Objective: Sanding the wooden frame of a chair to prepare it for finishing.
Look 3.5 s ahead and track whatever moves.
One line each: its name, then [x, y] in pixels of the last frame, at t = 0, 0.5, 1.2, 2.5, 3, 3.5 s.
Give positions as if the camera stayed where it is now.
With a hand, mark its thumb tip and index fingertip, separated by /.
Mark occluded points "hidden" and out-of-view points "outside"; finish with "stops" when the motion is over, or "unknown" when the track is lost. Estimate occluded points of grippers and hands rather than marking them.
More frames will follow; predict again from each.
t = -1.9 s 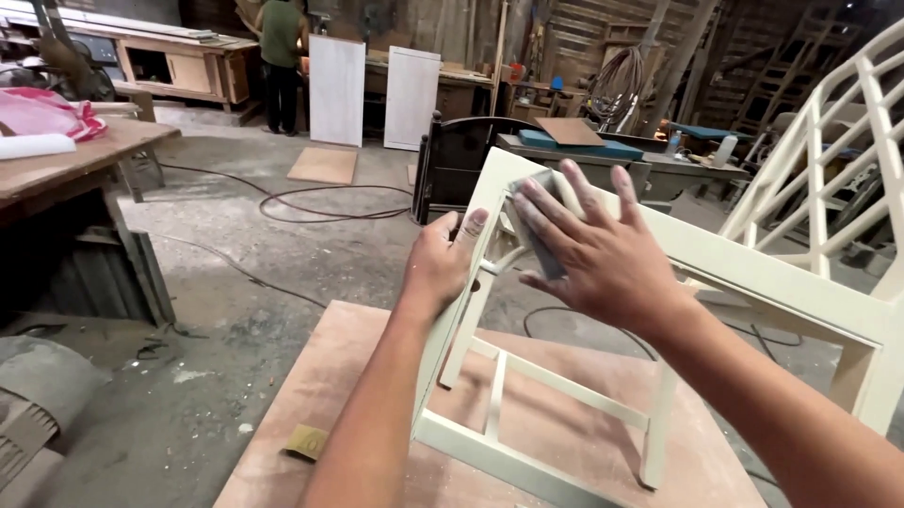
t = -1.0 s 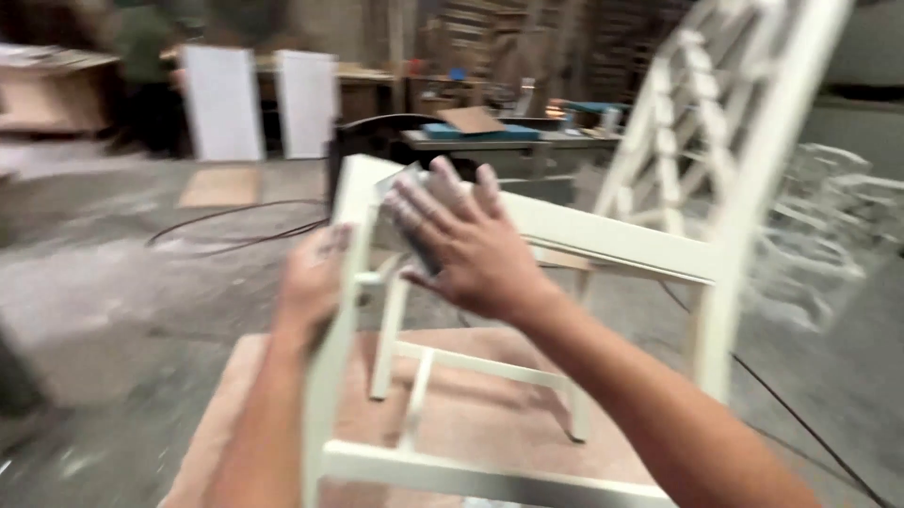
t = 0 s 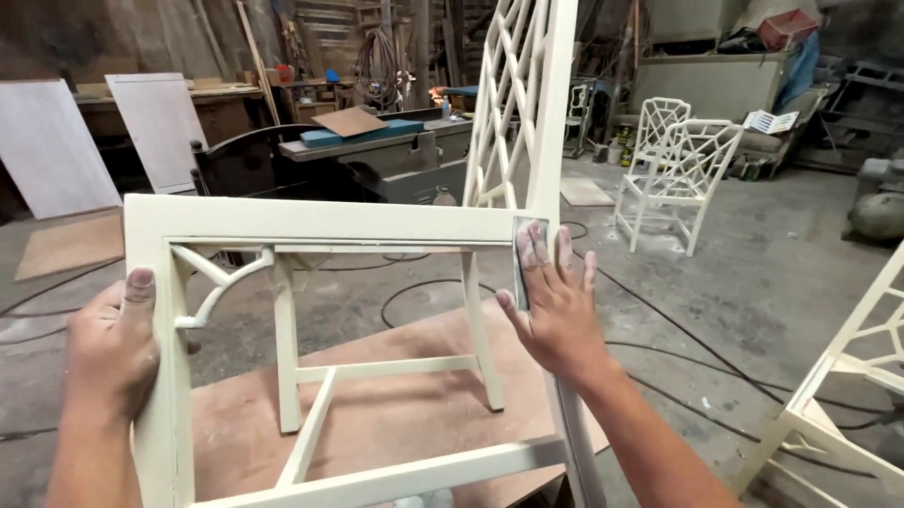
gray folded sandpaper: [530, 262] [532, 245] [535, 248] [538, 220] [536, 250] [536, 228]
left hand: [146, 266]/[178, 309] [154, 258]/[186, 297] [146, 251]/[183, 280] [148, 263]/[196, 300] [150, 246]/[188, 287] [142, 260]/[189, 304]
right hand: [499, 288]/[521, 228] [506, 274]/[528, 215] [480, 292]/[535, 209] [483, 280]/[538, 195] [483, 298]/[530, 211] [484, 282]/[533, 201]

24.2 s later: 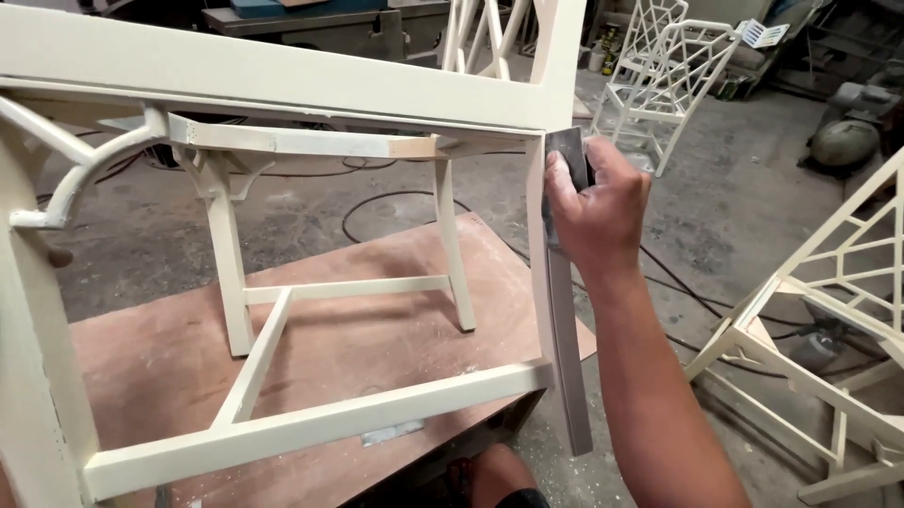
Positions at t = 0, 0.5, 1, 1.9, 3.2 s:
right hand: [558, 155]/[573, 186] [552, 147]/[564, 179] [563, 149]/[588, 162] [552, 128]/[585, 167] [553, 125]/[586, 161]

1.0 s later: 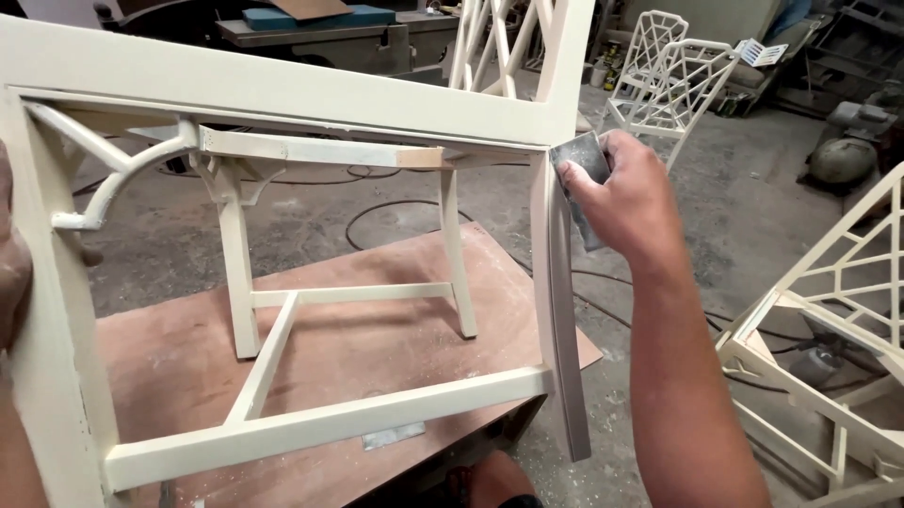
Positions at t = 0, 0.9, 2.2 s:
right hand: [567, 164]/[591, 177] [557, 145]/[588, 181] [558, 142]/[589, 176]

